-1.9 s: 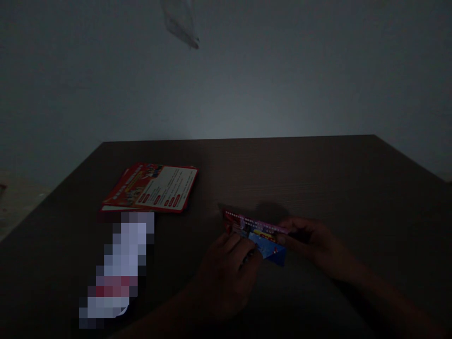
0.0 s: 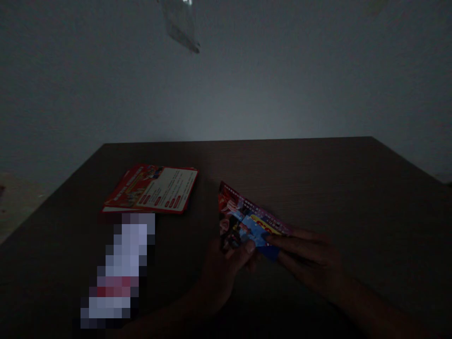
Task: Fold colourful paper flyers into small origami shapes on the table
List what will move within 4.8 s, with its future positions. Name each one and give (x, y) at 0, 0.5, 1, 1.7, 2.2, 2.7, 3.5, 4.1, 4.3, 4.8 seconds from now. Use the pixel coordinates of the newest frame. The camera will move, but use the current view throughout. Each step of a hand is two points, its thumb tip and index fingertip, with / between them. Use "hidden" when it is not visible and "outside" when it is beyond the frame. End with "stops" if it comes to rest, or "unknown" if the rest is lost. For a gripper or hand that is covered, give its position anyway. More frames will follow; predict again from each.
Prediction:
folded colourful paper flyer: (249, 224) (243, 226) (243, 234) (241, 227) (237, 229) (237, 227) (249, 229) (275, 266) (270, 250) (268, 224)
left hand: (251, 243)/(251, 246) (252, 240)/(250, 240) (256, 247)/(254, 253) (254, 243)/(250, 251) (256, 243)/(252, 248) (258, 242)/(253, 252) (261, 252)/(252, 255) (269, 293)/(273, 292) (262, 271)/(261, 272) (241, 232)/(243, 235)
right hand: (277, 249)/(266, 239) (270, 253)/(264, 245) (268, 249)/(268, 242) (262, 251)/(264, 240) (265, 249)/(267, 262) (262, 241)/(265, 264) (266, 258)/(260, 257) (304, 241)/(291, 230) (300, 232)/(298, 229) (297, 221)/(297, 222)

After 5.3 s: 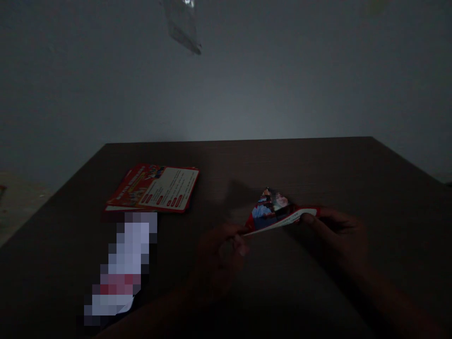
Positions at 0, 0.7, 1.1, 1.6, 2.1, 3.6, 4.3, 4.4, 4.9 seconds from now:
folded colourful paper flyer: (273, 214) (268, 215) (268, 218) (271, 223) (270, 218) (276, 217) (270, 218) (276, 222) (276, 227)
left hand: (242, 244)/(248, 238) (240, 230)/(242, 235) (240, 228)/(239, 226) (247, 236)/(248, 239) (256, 250)/(258, 247) (259, 251)/(258, 273) (257, 251)/(262, 273) (261, 253)/(267, 277) (264, 256)/(270, 280)
right hand: (300, 216)/(301, 219) (290, 227)/(294, 224) (290, 226)/(293, 218) (292, 216)/(294, 203) (269, 256)/(259, 233) (268, 250)/(266, 245) (273, 253)/(275, 271) (268, 255)/(270, 278) (269, 255)/(278, 286)

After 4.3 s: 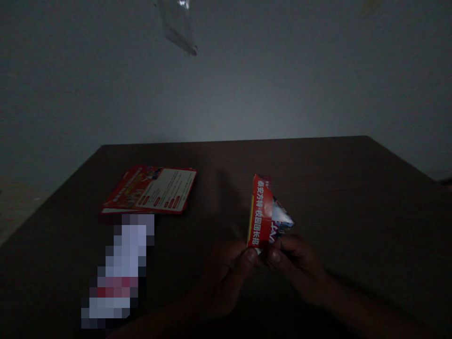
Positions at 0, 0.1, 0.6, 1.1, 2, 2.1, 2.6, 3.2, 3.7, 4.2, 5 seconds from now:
folded colourful paper flyer: (267, 218) (273, 223) (273, 228) (266, 228) (260, 233) (262, 235) (261, 265) (262, 284) (261, 289) (267, 304) (271, 306)
left hand: (253, 252)/(259, 274) (258, 254)/(264, 278) (260, 257)/(267, 282) (260, 252)/(266, 280) (261, 254)/(257, 280) (261, 257)/(261, 278) (262, 256)/(266, 283) (261, 254)/(258, 281) (255, 244)/(255, 267) (265, 258)/(253, 282) (269, 267)/(258, 283)
right hand: (269, 254)/(272, 273) (265, 256)/(267, 279) (266, 256)/(274, 287) (269, 249)/(279, 284) (281, 234)/(284, 262) (281, 236)/(284, 263) (275, 246)/(278, 273) (264, 253)/(280, 271) (260, 250)/(262, 249) (265, 255)/(261, 255) (262, 257)/(263, 257)

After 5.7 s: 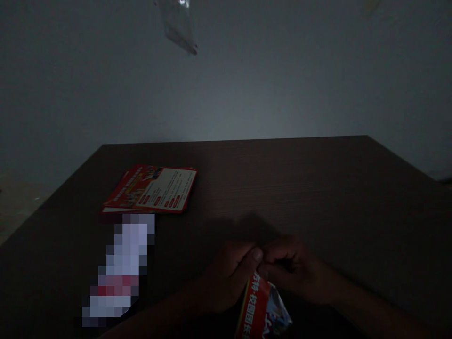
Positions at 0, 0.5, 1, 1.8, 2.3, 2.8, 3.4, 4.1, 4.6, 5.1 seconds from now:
folded colourful paper flyer: (263, 303) (262, 301) (266, 250) (270, 242) (264, 238) (255, 237) (252, 237) (254, 236) (264, 231) (262, 236)
left hand: (260, 250)/(253, 277) (259, 247)/(253, 271) (244, 238)/(262, 257) (267, 252)/(271, 241) (250, 231)/(253, 230) (242, 227)/(245, 219) (239, 228)/(243, 215) (240, 228)/(244, 215) (244, 232)/(246, 218) (255, 240)/(257, 238)
right hand: (259, 271)/(275, 285) (260, 264)/(270, 279) (278, 224)/(278, 240) (276, 235)/(279, 237) (279, 234)/(268, 218) (274, 236)/(259, 217) (263, 264)/(256, 224) (260, 264)/(253, 224) (269, 253)/(261, 232) (280, 222)/(262, 230)

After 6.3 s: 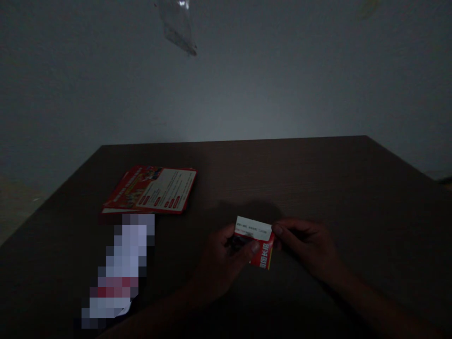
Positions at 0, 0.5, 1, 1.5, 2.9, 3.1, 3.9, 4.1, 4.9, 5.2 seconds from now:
left hand: (258, 243)/(258, 236) (256, 242)/(258, 243) (258, 246)/(261, 248) (257, 243)/(255, 242) (255, 250)/(265, 239) (256, 250)/(262, 240) (258, 263)/(259, 252) (257, 262)/(261, 248) (252, 256)/(257, 240) (251, 255)/(255, 243)
right hand: (273, 228)/(270, 236) (273, 234)/(267, 231) (269, 237)/(270, 245) (269, 240)/(270, 249) (264, 259)/(255, 228) (262, 262)/(254, 222) (263, 261)/(254, 217) (262, 263)/(253, 218) (260, 260)/(254, 213) (261, 259)/(253, 215)

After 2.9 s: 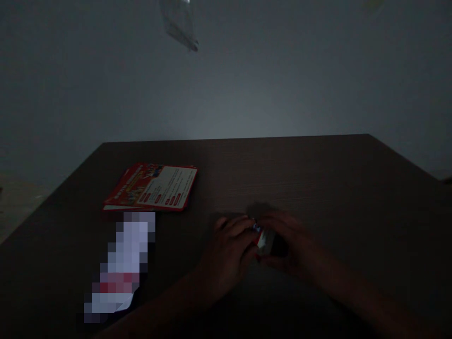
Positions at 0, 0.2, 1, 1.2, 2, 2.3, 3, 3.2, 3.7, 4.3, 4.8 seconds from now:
left hand: (255, 248)/(265, 237) (256, 248)/(263, 238) (258, 260)/(259, 249) (257, 259)/(261, 246) (253, 253)/(257, 237) (252, 252)/(256, 241) (259, 276)/(259, 251) (259, 278)/(258, 252) (257, 278)/(256, 251) (252, 278)/(256, 255) (254, 273)/(258, 251)
right hand: (264, 257)/(256, 226) (262, 260)/(254, 220) (263, 258)/(255, 215) stops

